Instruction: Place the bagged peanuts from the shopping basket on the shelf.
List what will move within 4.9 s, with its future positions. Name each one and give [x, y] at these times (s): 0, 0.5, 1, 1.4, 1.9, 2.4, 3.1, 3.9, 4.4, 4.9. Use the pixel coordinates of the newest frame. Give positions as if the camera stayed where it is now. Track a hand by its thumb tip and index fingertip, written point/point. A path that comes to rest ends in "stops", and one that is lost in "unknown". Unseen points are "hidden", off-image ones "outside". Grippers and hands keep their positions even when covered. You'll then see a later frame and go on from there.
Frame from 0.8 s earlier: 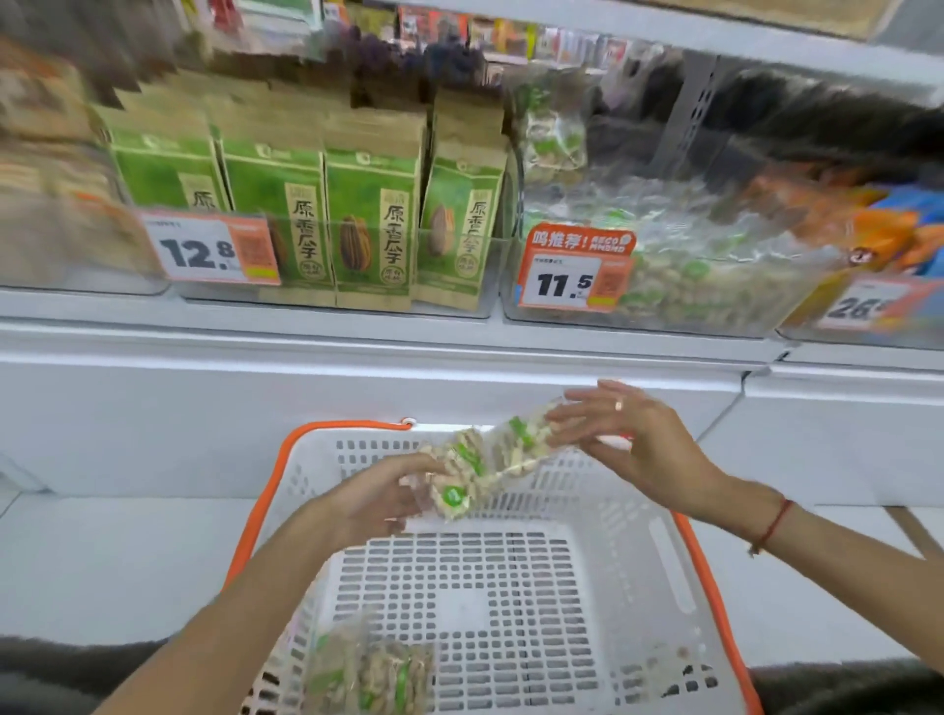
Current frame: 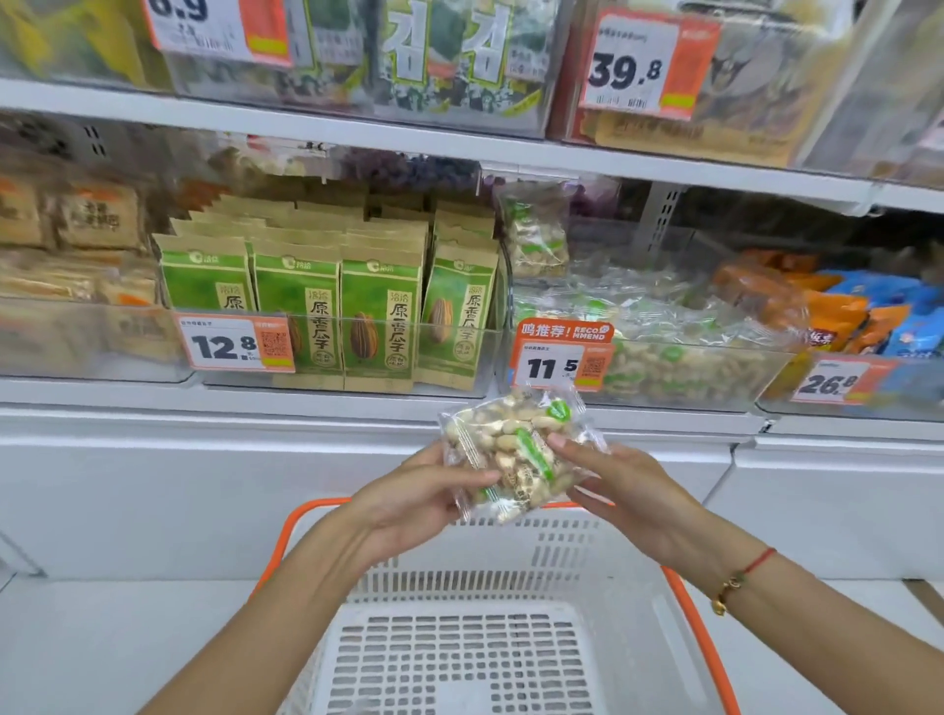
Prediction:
clear bags of peanuts with green labels: [516, 450] [555, 397] [570, 236] [542, 241] [540, 244] [545, 258] [545, 258] [545, 258] hidden hidden
clear bags of peanuts with green labels: outside outside outside outside outside outside outside [527, 421] [599, 213] [549, 260]
left hand: [501, 488]/[511, 442] [523, 327]/[520, 348] [585, 234]/[556, 237] [547, 271]/[513, 231] [544, 237]/[502, 224] [418, 470]/[424, 461] outside [485, 415]/[500, 433] [596, 248]/[554, 214] [576, 265]/[523, 248]
right hand: [548, 446]/[545, 447] [566, 368]/[569, 346] [572, 235]/[568, 250] [564, 234]/[581, 224] [549, 264]/[569, 255] [470, 500]/[457, 496] outside [562, 425]/[551, 437] [611, 254]/[616, 232] [549, 298]/[568, 277]

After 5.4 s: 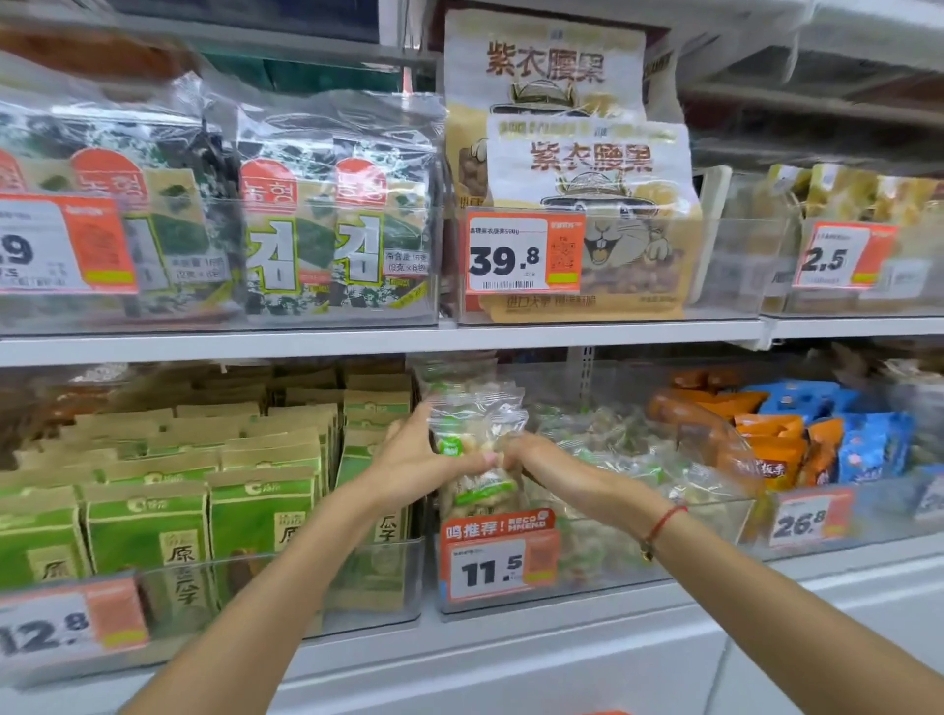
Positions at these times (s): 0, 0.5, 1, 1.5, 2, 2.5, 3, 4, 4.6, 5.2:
green sunflower seed packet: [373, 523] [373, 523] [373, 523] [373, 523] [373, 523] [373, 523] [369, 524] [381, 512] [379, 520] [386, 505]
left hand: [503, 456]/[443, 392] [478, 447]/[431, 377] [480, 449]/[467, 366] [501, 455]/[512, 391] [165, 503]/[136, 431] [137, 540]/[99, 444] [259, 514]/[218, 402] [274, 533]/[259, 425] [271, 525]/[254, 419] [270, 539]/[256, 435]
right hand: [507, 459]/[514, 471] [488, 457]/[483, 378] [509, 449]/[521, 370] [574, 477]/[566, 466] [364, 499]/[341, 458] [256, 543]/[224, 436] [375, 458]/[366, 416] [372, 483]/[355, 417] [375, 478]/[357, 392] [387, 465]/[356, 408]

